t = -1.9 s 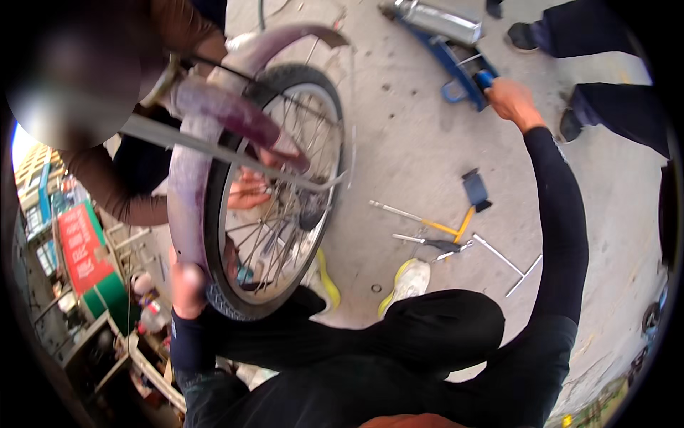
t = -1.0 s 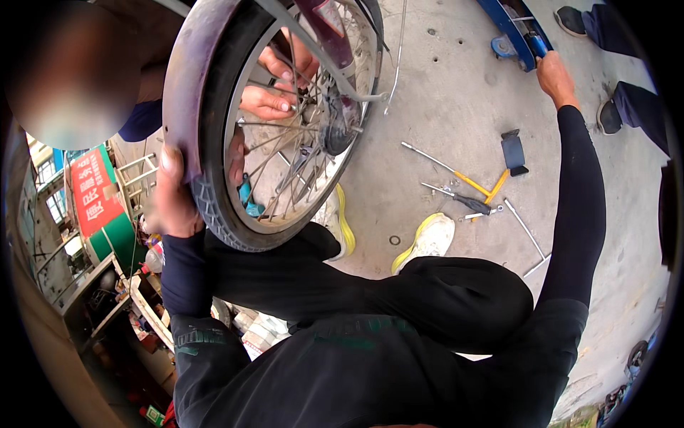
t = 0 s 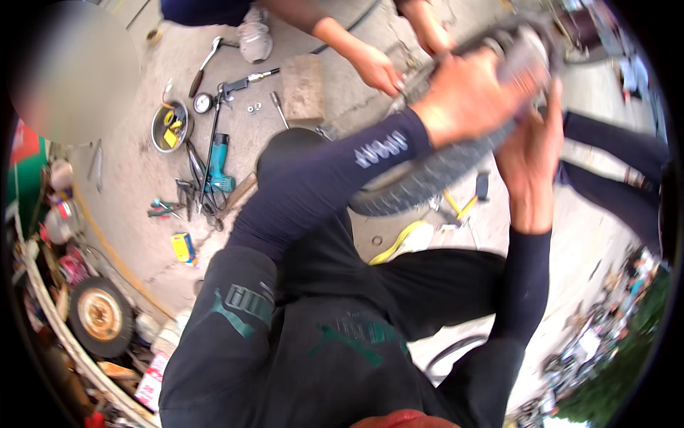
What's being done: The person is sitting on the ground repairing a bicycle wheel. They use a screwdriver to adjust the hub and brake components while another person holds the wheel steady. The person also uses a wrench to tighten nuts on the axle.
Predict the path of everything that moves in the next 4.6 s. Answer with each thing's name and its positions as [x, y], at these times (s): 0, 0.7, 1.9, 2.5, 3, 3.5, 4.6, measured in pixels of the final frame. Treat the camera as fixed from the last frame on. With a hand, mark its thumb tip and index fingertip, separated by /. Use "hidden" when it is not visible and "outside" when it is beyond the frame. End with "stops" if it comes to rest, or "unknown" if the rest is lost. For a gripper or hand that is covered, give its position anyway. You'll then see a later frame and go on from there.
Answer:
spoked bicycle wheel with grey tire: [454, 134] [428, 126] [428, 119] [415, 116] [425, 129] [438, 121] [417, 93]
left hand: [537, 78]/[491, 70] [448, 55]/[427, 75] [421, 111]/[416, 89] [390, 77]/[395, 79] [435, 117]/[429, 108] [433, 96]/[435, 85] [420, 90]/[405, 51]
right hand: [550, 81]/[510, 63] [546, 65]/[511, 68] [558, 81]/[498, 66] [482, 16]/[459, 18] [510, 8]/[484, 16] [524, 49]/[487, 41] [418, 113]/[417, 114]

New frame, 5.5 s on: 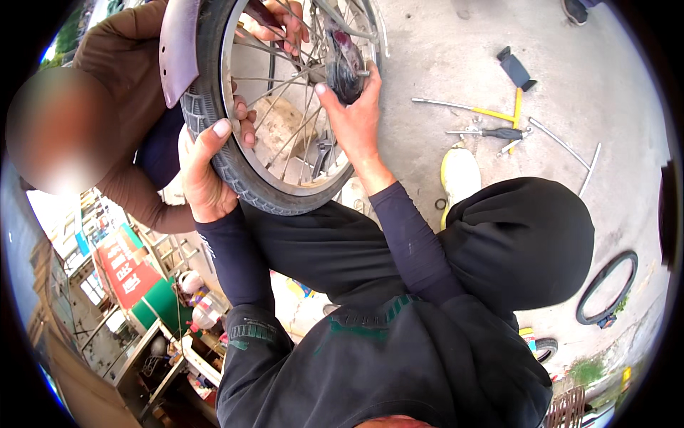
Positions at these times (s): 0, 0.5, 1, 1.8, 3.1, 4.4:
left hand: [223, 127]/[232, 89] [234, 123]/[245, 100] [239, 114]/[247, 100] [198, 95]/[242, 88] [171, 93]/[246, 77] [159, 102]/[241, 76]
right hand: [319, 89]/[371, 66] [377, 67]/[368, 85] [374, 62]/[370, 77] [371, 67]/[366, 86] stops

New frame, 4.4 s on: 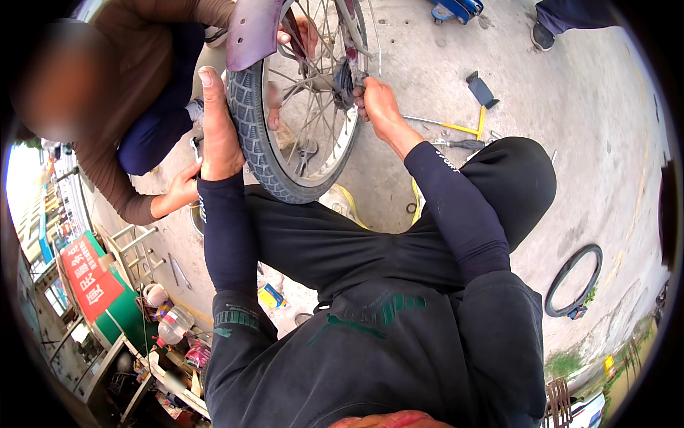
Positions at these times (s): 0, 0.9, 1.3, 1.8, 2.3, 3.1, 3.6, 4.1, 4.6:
spoked bicycle wheel with grey tire: [299, 91] [302, 95] [299, 105] [347, 81] [353, 59] [344, 60] [318, 102] [309, 97] [309, 94]
left hand: [196, 71]/[269, 67] [212, 66]/[283, 72] [244, 57]/[285, 65] [331, 57]/[320, 46] [338, 45]/[330, 40] [347, 39]/[343, 37] [314, 65]/[310, 47] [301, 59]/[293, 33] [285, 66]/[294, 54]
right hand: [366, 79]/[356, 95] [362, 66]/[365, 95] [352, 68]/[368, 94] [387, 58]/[382, 61] [408, 59]/[405, 73] [393, 47]/[394, 75] [385, 52]/[372, 86] [367, 80]/[361, 96] [364, 83]/[357, 96]

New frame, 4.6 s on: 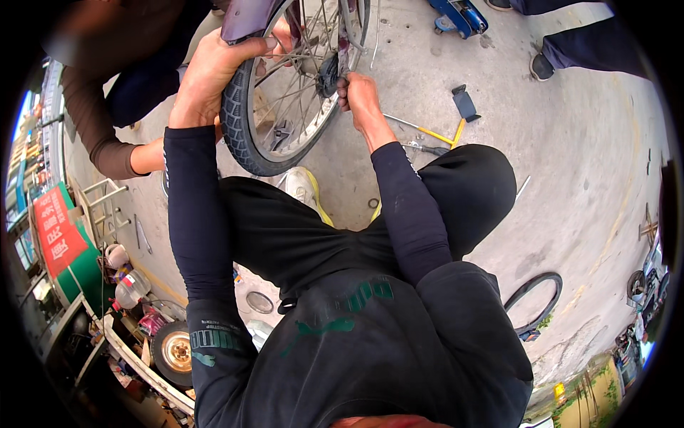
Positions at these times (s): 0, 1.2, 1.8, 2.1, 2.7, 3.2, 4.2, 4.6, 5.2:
spoked bicycle wheel with grey tire: [291, 75] [291, 68] [294, 66] [295, 64] [300, 60] [296, 64] [291, 65] stops
left hand: [269, 44]/[282, 35] [268, 44]/[270, 29] [264, 44]/[267, 26] [263, 45]/[262, 33] [263, 40]/[264, 26] [273, 31]/[276, 22] [244, 1]/[280, 13] [226, 13]/[257, 17] [248, 3]/[276, 14]
right hand: [348, 75]/[339, 86] [346, 75]/[340, 88] [348, 71]/[338, 86] [351, 63]/[340, 88] [342, 56]/[343, 89] [348, 55]/[346, 88] [332, 70]/[338, 93] [331, 73]/[333, 88] [335, 75]/[336, 86]

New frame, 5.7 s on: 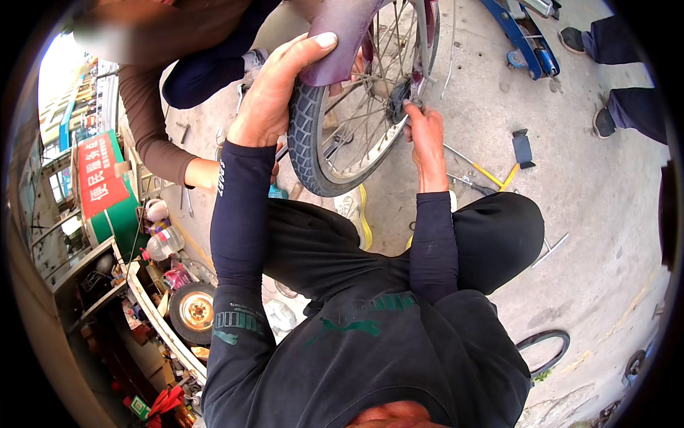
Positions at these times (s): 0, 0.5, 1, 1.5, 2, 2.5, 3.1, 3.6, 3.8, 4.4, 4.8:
left hand: [325, 40]/[351, 49] [339, 29]/[356, 48] [317, 33]/[331, 49] [328, 34]/[341, 50] [335, 29]/[347, 43] [325, 31]/[350, 40] [336, 20]/[365, 38] [317, 21]/[347, 32] [306, 20]/[333, 29] outside/[359, 34] [278, 18]/[373, 38]
right hand: [405, 101]/[405, 114] [400, 103]/[399, 111] [397, 106]/[397, 113] [400, 106]/[398, 113] [399, 105]/[396, 111] [400, 108]/[400, 115] [390, 142]/[370, 142] [374, 137]/[367, 141] [374, 137]/[369, 141] [376, 135]/[367, 142] [398, 138]/[383, 137]

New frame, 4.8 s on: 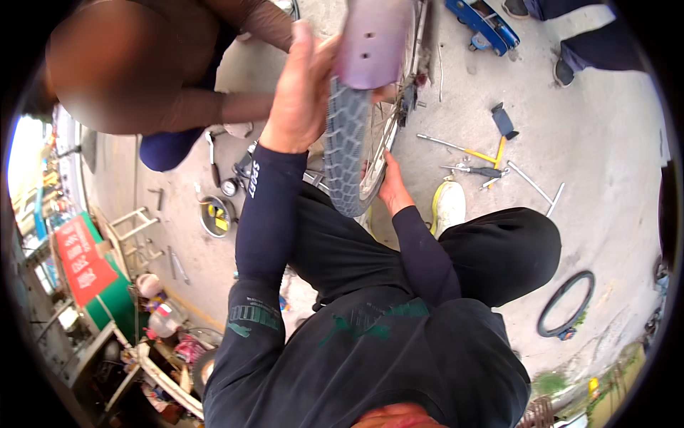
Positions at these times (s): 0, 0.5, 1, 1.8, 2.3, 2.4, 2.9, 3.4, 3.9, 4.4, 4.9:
spoked bicycle wheel with grey tire: [363, 112] [430, 98] [433, 152] [367, 120] [365, 103] [375, 101] [370, 110] [372, 99] [357, 95] [378, 102] [387, 100]
left hand: [296, 19]/[382, 42] [395, 7]/[429, 59] [376, 14]/[414, 45] [309, 5]/[360, 16] [311, 40]/[336, 50] [314, 43]/[339, 55] [324, 35]/[350, 42] [326, 40]/[337, 45] [369, 8]/[391, 36] [405, 24]/[413, 37] [411, 15]/[424, 39]
right hand: [387, 147]/[371, 150] [424, 164]/[405, 169] [414, 156]/[393, 162] [472, 160]/[479, 161] [444, 104]/[454, 105] [429, 99]/[438, 99] [412, 126]/[416, 126] [373, 133]/[369, 133] [377, 121]/[371, 123] [391, 131]/[384, 140] [390, 131]/[385, 140]

